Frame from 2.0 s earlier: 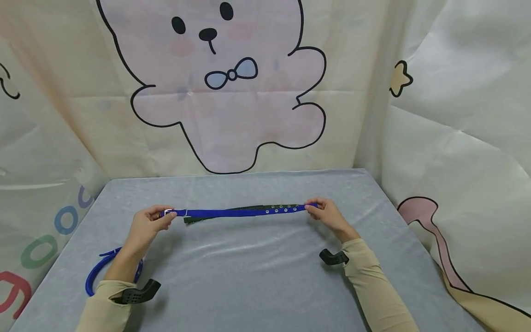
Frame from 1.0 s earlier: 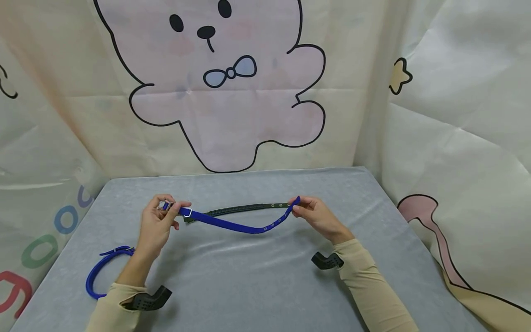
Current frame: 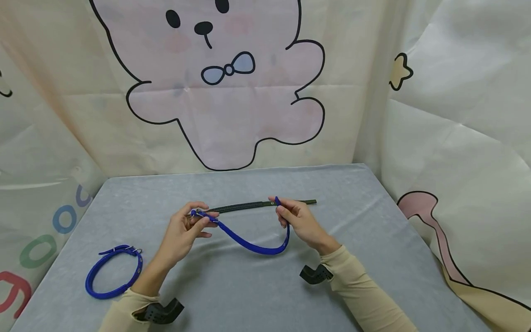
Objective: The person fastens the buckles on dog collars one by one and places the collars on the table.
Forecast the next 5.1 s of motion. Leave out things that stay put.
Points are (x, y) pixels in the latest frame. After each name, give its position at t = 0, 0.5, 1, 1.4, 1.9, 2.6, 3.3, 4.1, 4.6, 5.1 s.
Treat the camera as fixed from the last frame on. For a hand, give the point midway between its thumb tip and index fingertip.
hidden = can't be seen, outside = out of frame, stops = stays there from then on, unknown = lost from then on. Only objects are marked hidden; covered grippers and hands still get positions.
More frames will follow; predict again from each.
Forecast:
blue dog collar: (248, 246) (236, 246) (239, 249) (244, 248) (246, 250) (249, 243) (250, 249) (250, 249) (254, 253) (254, 253)
left hand: (211, 214) (197, 203) (195, 197) (212, 211) (219, 218) (234, 230) (237, 234) (235, 232) (241, 239) (243, 241)
right hand: (276, 204) (269, 210) (269, 210) (266, 219) (252, 236) (249, 240) (247, 238) (248, 235) (245, 240) (248, 241)

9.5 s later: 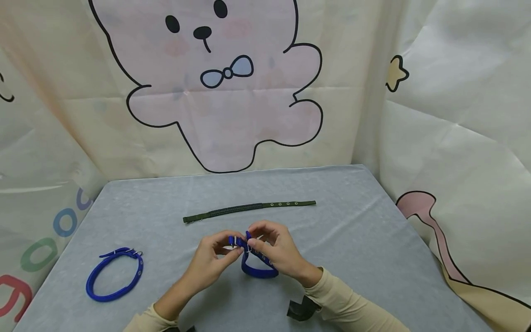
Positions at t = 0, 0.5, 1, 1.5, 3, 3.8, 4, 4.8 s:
left hand: (248, 245) (246, 243) (248, 245) (249, 247) (249, 247) (238, 239) (247, 241) (250, 242)
right hand: (250, 239) (247, 242) (252, 235) (256, 232) (250, 242) (252, 239) (252, 239) (258, 231)

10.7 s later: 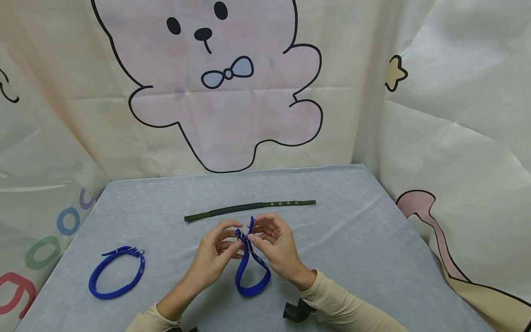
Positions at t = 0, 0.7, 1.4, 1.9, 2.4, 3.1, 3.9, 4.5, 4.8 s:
blue dog collar: (251, 260) (249, 254) (246, 254) (245, 254) (247, 257) (241, 257) (252, 257) (254, 257) (257, 260)
right hand: (254, 230) (251, 234) (250, 242) (247, 241) (244, 241) (247, 241) (252, 238) (250, 237) (247, 240)

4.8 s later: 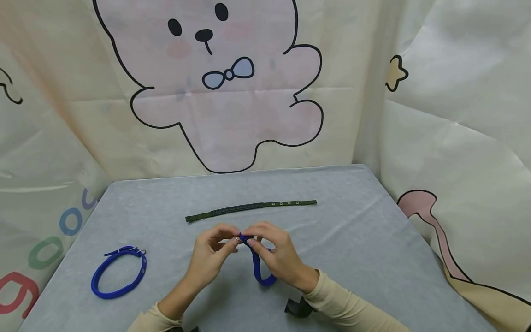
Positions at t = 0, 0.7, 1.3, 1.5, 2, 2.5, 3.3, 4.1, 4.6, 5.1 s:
blue dog collar: (258, 260) (261, 255) (252, 252) (253, 251) (251, 244) (254, 245) (254, 244) (241, 242) (223, 250) (197, 260)
left hand: (242, 237) (244, 240) (241, 243) (236, 240) (225, 234) (222, 225) (247, 246) (232, 236) (214, 243) (192, 252)
right hand: (247, 240) (247, 249) (245, 246) (245, 253) (249, 246) (252, 239) (253, 227) (249, 228) (232, 238) (208, 249)

